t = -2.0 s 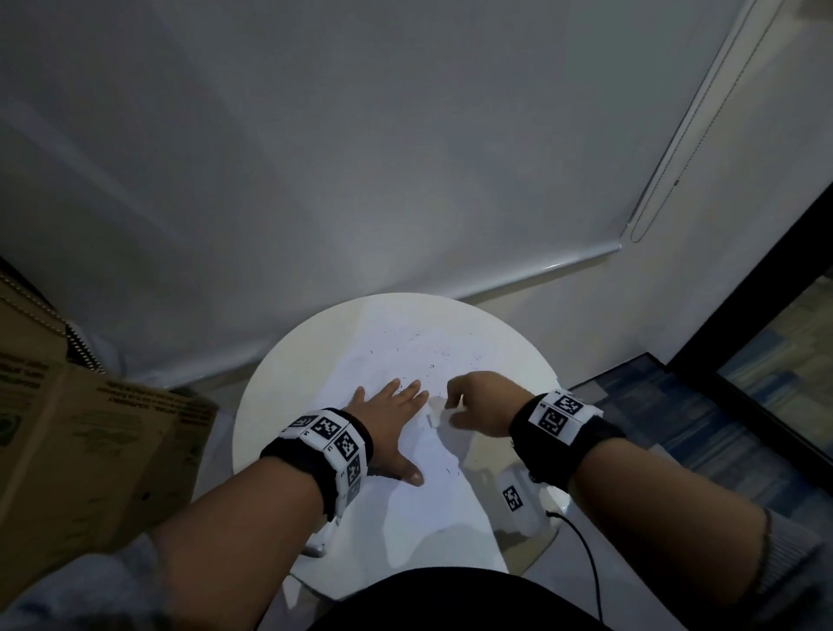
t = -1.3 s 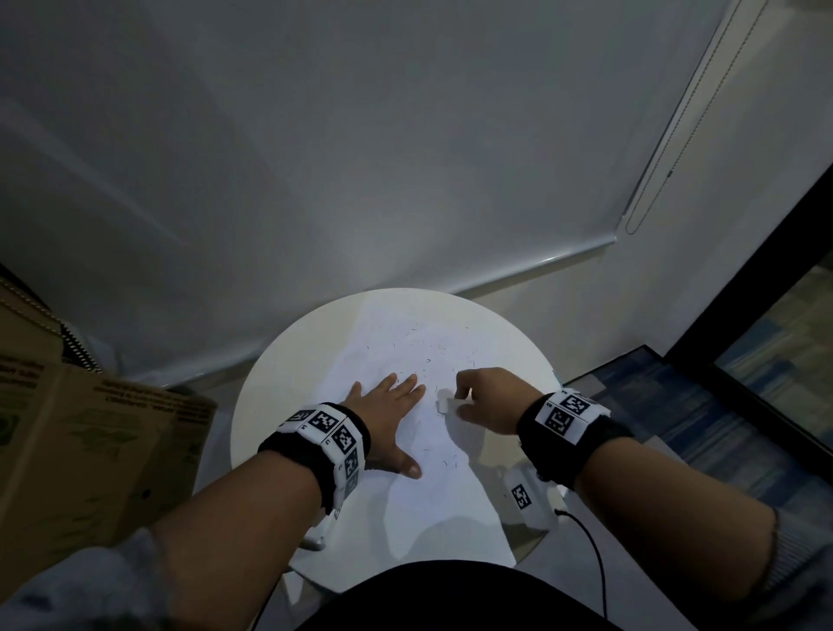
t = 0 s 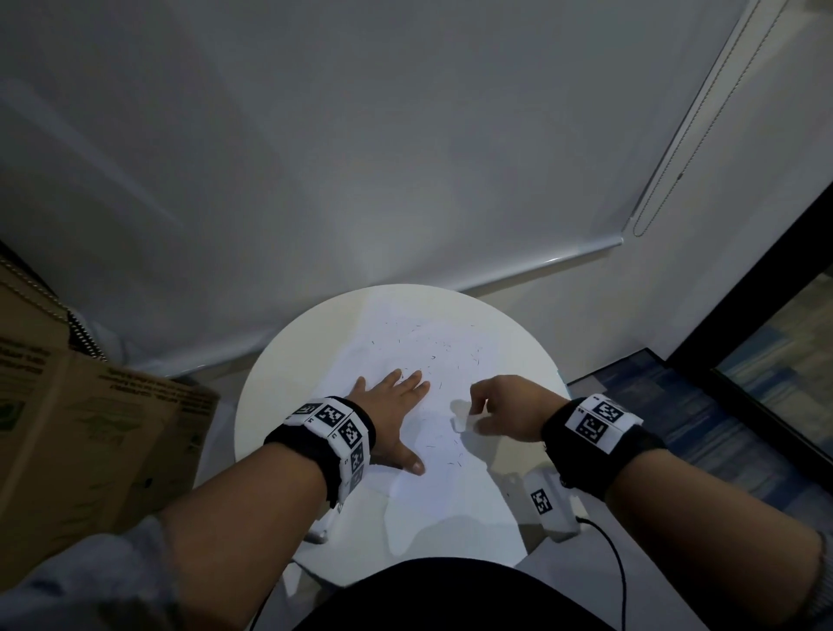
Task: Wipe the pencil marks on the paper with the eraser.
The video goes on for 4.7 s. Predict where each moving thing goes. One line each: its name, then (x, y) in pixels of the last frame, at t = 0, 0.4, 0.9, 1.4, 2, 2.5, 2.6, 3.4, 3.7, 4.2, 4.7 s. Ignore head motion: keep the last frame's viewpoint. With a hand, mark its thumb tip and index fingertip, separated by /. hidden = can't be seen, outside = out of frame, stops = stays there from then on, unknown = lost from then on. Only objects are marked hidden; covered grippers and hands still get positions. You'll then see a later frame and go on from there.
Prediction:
white eraser: (466, 423) (465, 446) (480, 411) (479, 407) (460, 460) (453, 424) (452, 456) (448, 421) (444, 402) (446, 406) (439, 443)
right hand: (476, 423)/(473, 416) (477, 440)/(472, 431) (487, 415)/(490, 408) (485, 408)/(485, 402) (469, 455)/(463, 447) (463, 426)/(461, 417) (463, 455)/(458, 445) (456, 418)/(457, 413) (456, 399)/(461, 398) (454, 406)/(444, 399) (454, 439)/(450, 435)

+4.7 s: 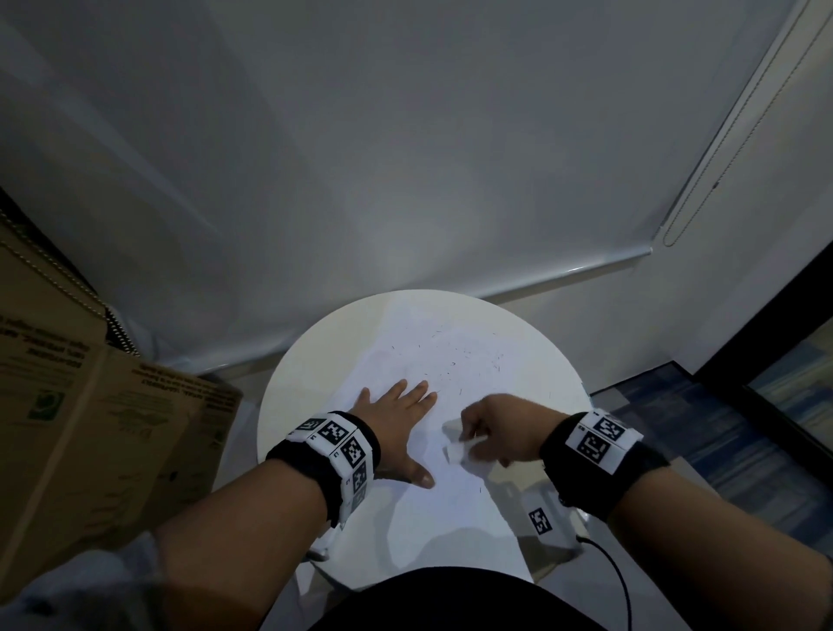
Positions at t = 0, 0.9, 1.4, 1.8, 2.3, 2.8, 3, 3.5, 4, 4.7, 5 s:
white eraser: (458, 451) (464, 425) (459, 451) (474, 473) (478, 437) (481, 442) (482, 431) (487, 438) (485, 443) (488, 431) (486, 430)
left hand: (430, 480)/(434, 390) (432, 480)/(434, 389) (432, 480)/(434, 388) (435, 486)/(434, 391) (434, 489)/(434, 390) (437, 487)/(442, 393) (447, 486)/(461, 407) stops
right hand: (474, 448)/(469, 444) (478, 427)/(472, 423) (475, 450)/(469, 446) (489, 473)/(485, 468) (490, 439)/(489, 434) (495, 445)/(493, 439) (494, 431)/(490, 424) (498, 440)/(494, 435) (496, 441)/(489, 432) (499, 432)/(495, 422) (496, 431)/(493, 420)

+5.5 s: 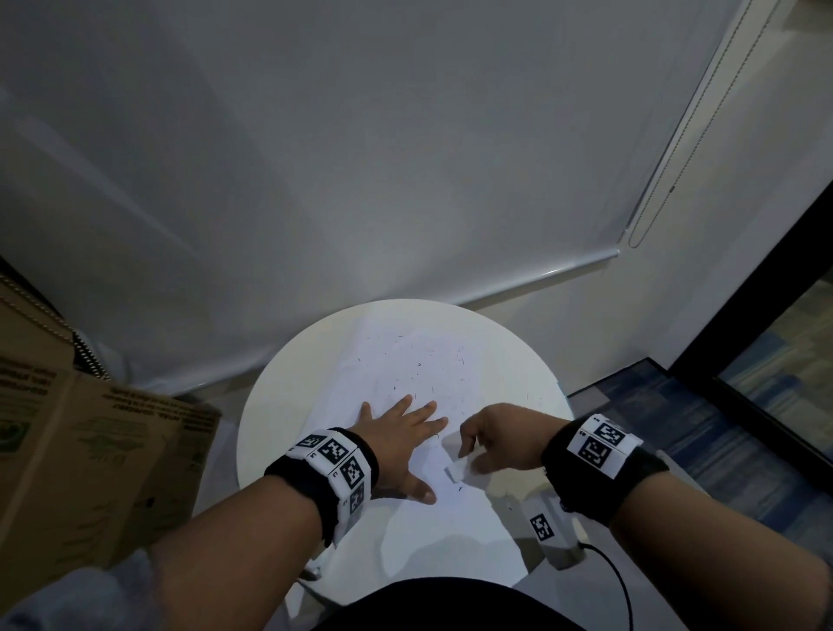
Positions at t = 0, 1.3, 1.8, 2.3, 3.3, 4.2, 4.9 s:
white eraser: (459, 468) (470, 451) (472, 423) (480, 462) (484, 432) (462, 453) (464, 420)
white paper sheet with pencil marks: (394, 423) (394, 423) (394, 423) (408, 430) (410, 430) (408, 431) (418, 424)
left hand: (433, 497)/(444, 414) (433, 497)/(441, 410) (431, 498)/(441, 413) (440, 472)/(449, 399) (454, 459)/(456, 395) (427, 507)/(449, 400) (401, 494)/(423, 393)
right hand: (469, 462)/(462, 451) (480, 445)/(474, 435) (481, 426)/(481, 418) (489, 463)/(487, 454) (494, 433)/(508, 431) (477, 459)/(486, 448) (474, 421)/(484, 412)

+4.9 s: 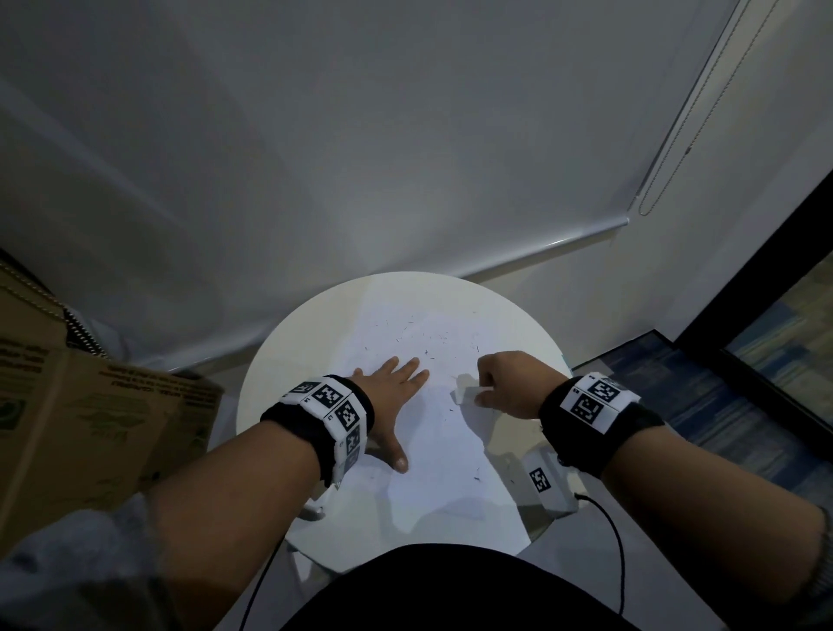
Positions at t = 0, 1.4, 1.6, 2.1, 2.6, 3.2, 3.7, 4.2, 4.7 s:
white eraser: (466, 394) (448, 417) (454, 377) (439, 395) (437, 371) (444, 421) (453, 383) (459, 426) (473, 387)
right hand: (476, 395)/(486, 387) (458, 416)/(453, 409) (458, 376)/(455, 369) (450, 395)/(444, 389) (444, 372)/(441, 367) (456, 412)/(450, 407) (462, 386)/(458, 379) (471, 422)/(468, 419) (482, 388)/(477, 383)

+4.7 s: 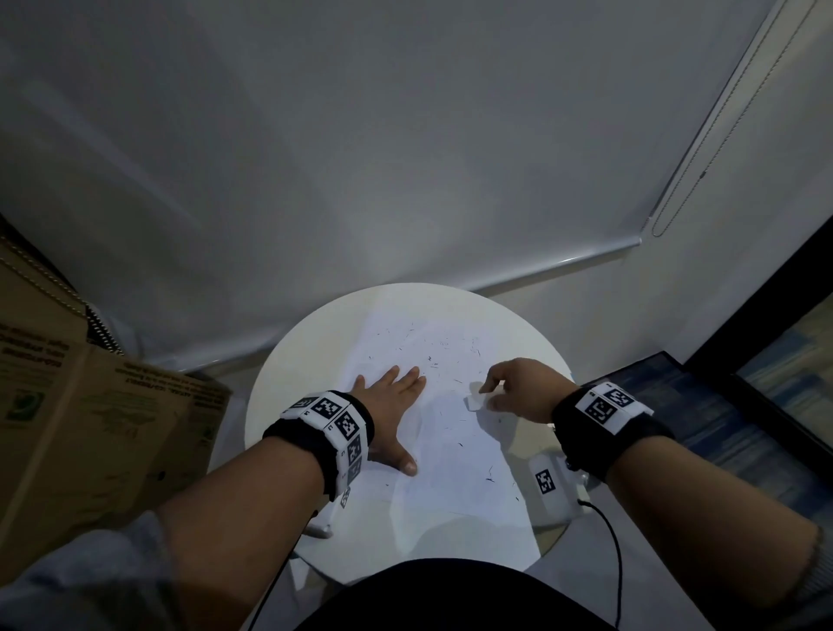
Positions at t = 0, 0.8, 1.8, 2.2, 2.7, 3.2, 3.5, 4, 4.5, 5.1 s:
white eraser: (479, 401) (457, 408) (450, 426) (441, 404) (437, 380) (429, 412) (434, 401) (431, 421) (444, 387) (446, 403)
right hand: (488, 402)/(484, 397) (465, 402)/(462, 395) (462, 420)/(461, 417) (451, 406)/(448, 399) (445, 379)/(440, 374) (439, 408)/(434, 401) (443, 398)/(436, 392) (443, 413)/(438, 407) (451, 387)/(449, 380) (455, 400)/(452, 395)

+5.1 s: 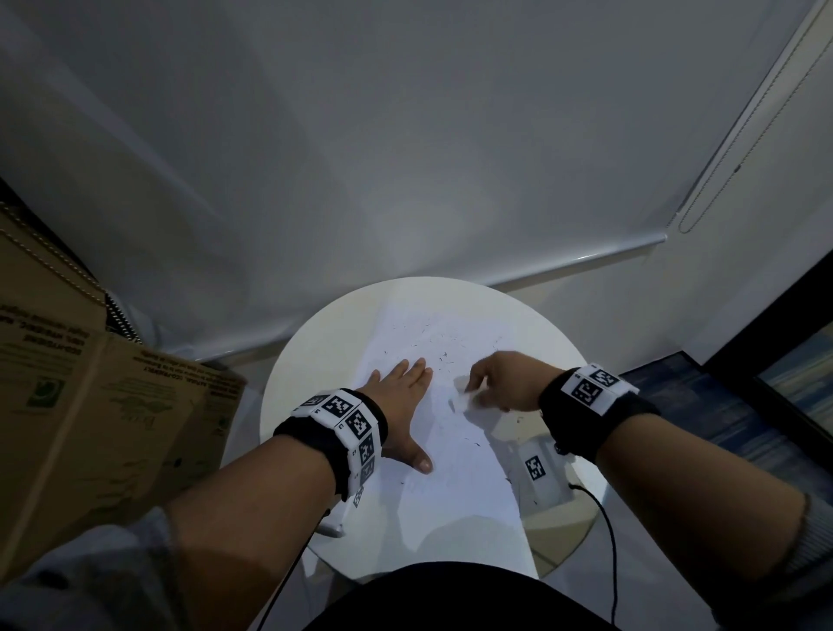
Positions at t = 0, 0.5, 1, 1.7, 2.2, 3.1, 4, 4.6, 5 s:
white eraser: (463, 401) (473, 405) (477, 391) (472, 418) (473, 408) (479, 457) (474, 389) (468, 406) (467, 406)
white paper sheet with pencil marks: (433, 405) (436, 409) (452, 421) stops
right hand: (473, 398)/(470, 393) (483, 401)/(478, 394) (487, 385)/(486, 386) (482, 413)/(476, 407) (480, 405)/(477, 398) (487, 454)/(488, 446) (481, 391)/(479, 386) (479, 404)/(475, 399) (477, 405)/(473, 399)

